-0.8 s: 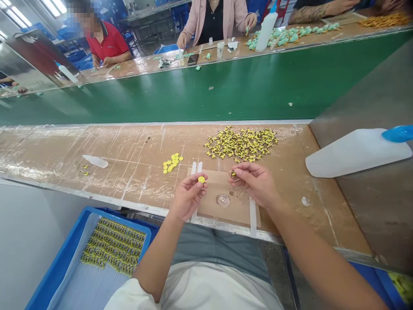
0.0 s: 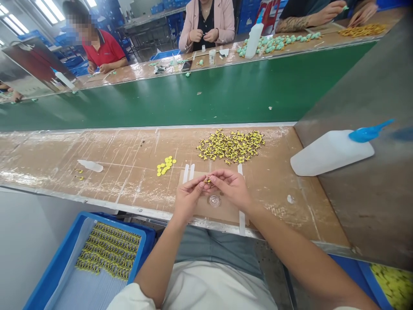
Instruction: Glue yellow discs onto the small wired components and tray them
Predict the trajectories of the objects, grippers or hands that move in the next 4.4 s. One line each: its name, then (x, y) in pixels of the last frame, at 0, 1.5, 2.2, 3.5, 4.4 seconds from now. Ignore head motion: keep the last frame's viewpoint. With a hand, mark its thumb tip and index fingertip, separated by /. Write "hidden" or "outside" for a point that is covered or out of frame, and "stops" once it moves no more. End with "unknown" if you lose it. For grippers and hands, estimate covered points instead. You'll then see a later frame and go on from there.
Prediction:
small yellow disc: (206, 181) (185, 190) (185, 190) (185, 190) (196, 178)
small yellow and brown wired component: (209, 183) (214, 196) (212, 198) (214, 197) (208, 173)
left hand: (204, 183)/(205, 176) (185, 193)/(186, 185) (185, 193)/(187, 185) (185, 193)/(186, 185) (194, 177)/(199, 172)
right hand: (212, 178)/(209, 177) (219, 200)/(213, 196) (218, 202)/(212, 197) (220, 203)/(214, 198) (211, 172)/(209, 169)

